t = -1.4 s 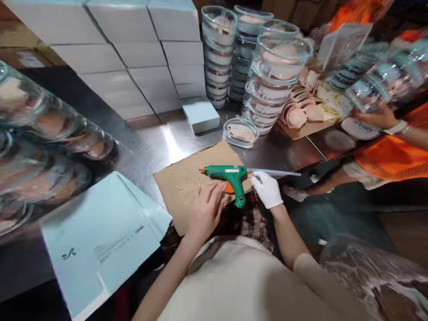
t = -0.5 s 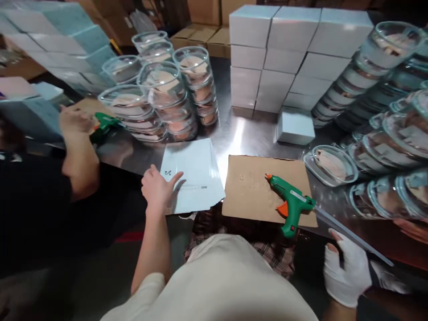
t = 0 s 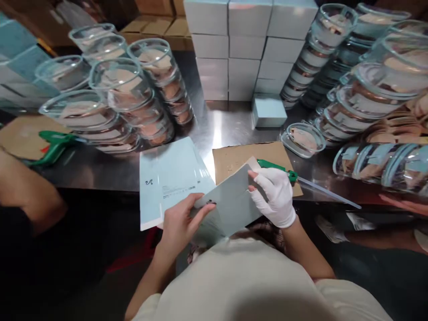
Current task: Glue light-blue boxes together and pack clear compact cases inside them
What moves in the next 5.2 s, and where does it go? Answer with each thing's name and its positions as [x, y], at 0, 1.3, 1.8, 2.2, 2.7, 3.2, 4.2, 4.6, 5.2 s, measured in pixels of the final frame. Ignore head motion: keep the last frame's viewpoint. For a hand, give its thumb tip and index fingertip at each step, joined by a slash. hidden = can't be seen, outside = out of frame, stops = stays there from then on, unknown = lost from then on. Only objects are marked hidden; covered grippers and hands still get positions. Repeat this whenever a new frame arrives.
green hot glue gun: [280, 170] [280, 170] [280, 170] [284, 180] [320, 180] [279, 208] [296, 171] stops
light-blue cardboard box: [227, 203] [248, 208] [243, 214] [242, 213] [255, 210] [258, 212] [259, 210] [257, 218] [265, 184]
left hand: [210, 207]/[204, 203] [236, 237]/[230, 210] [235, 226]/[229, 216] [233, 213]/[228, 205] [248, 206]/[242, 199] [257, 207]/[252, 198] [249, 211]/[241, 201] [246, 207]/[239, 200] [219, 193]/[210, 188]

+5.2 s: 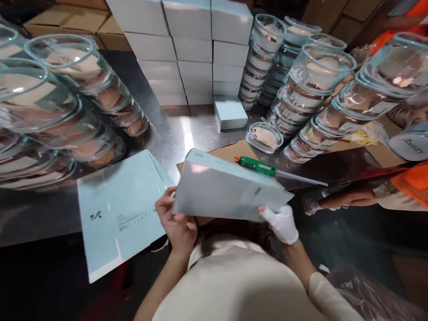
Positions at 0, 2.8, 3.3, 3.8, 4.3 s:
light-blue cardboard box: [227, 189] [224, 178] [218, 184] [214, 191] [214, 189]
clear oval compact case: [265, 136] hidden [245, 158] hidden hidden
left hand: [176, 212]/[168, 206] [233, 202]/[200, 168] [221, 211]/[197, 179] [199, 217]/[198, 199] [206, 217]/[198, 197]

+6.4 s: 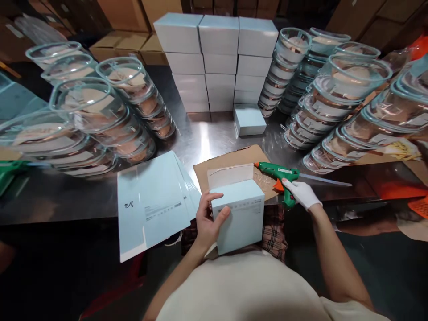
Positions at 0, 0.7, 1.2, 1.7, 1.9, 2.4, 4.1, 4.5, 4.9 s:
light-blue cardboard box: [237, 214] [237, 221] [231, 191] [227, 135] [225, 120] stops
light-blue cardboard box: [151, 205] [151, 205] [151, 205] [151, 205] [151, 205] [136, 209] [242, 214] [252, 217] [241, 216]
left hand: [228, 205]/[222, 197] [224, 203]/[222, 201] [214, 189]/[203, 169] unknown
right hand: [281, 178]/[283, 187] [254, 208]/[245, 197] [278, 179]/[274, 156] [309, 202]/[305, 194] [304, 204]/[298, 199] [272, 192]/[268, 187] [258, 225]/[270, 190] [269, 208]/[277, 195] [279, 192]/[287, 189]

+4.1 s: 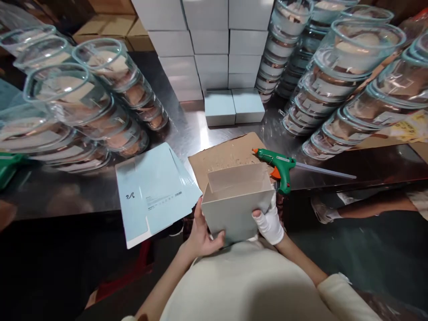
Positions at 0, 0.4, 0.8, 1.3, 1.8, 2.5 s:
green hot glue gun: [278, 163] [278, 163] [279, 162] [296, 153] [252, 194] [279, 164]
light-blue cardboard box: [237, 203] [248, 205] [235, 205] [233, 203] [232, 209] [227, 204]
left hand: [218, 227]/[211, 201] [236, 227]/[226, 207] [225, 211]/[221, 202] [227, 194]/[223, 188] [231, 195]/[227, 188] [218, 197]/[215, 189]
right hand: [254, 213]/[267, 178] [265, 196]/[273, 183] [278, 181]/[286, 178] [280, 178]/[276, 172] [245, 206]/[250, 204] [271, 172]/[267, 178]

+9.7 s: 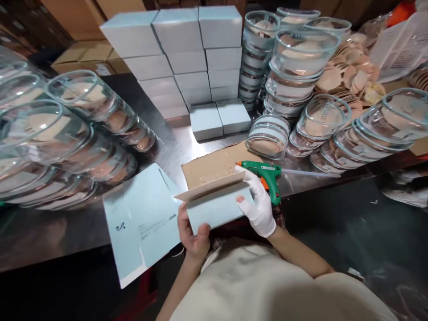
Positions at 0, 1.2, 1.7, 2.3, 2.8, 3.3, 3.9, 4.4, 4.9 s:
green hot glue gun: [266, 174] [271, 183] [271, 184] [271, 185] [250, 173] stops
light-blue cardboard box: [215, 203] [214, 225] [222, 226] [216, 226] [225, 226] [210, 235] [172, 161] [168, 140] [164, 123]
light-blue cardboard box: [140, 223] [140, 223] [140, 223] [140, 223] [140, 223] [140, 223] [140, 223] [140, 223] [125, 231]
right hand: [235, 198]/[235, 179] [265, 203]/[258, 199] unknown

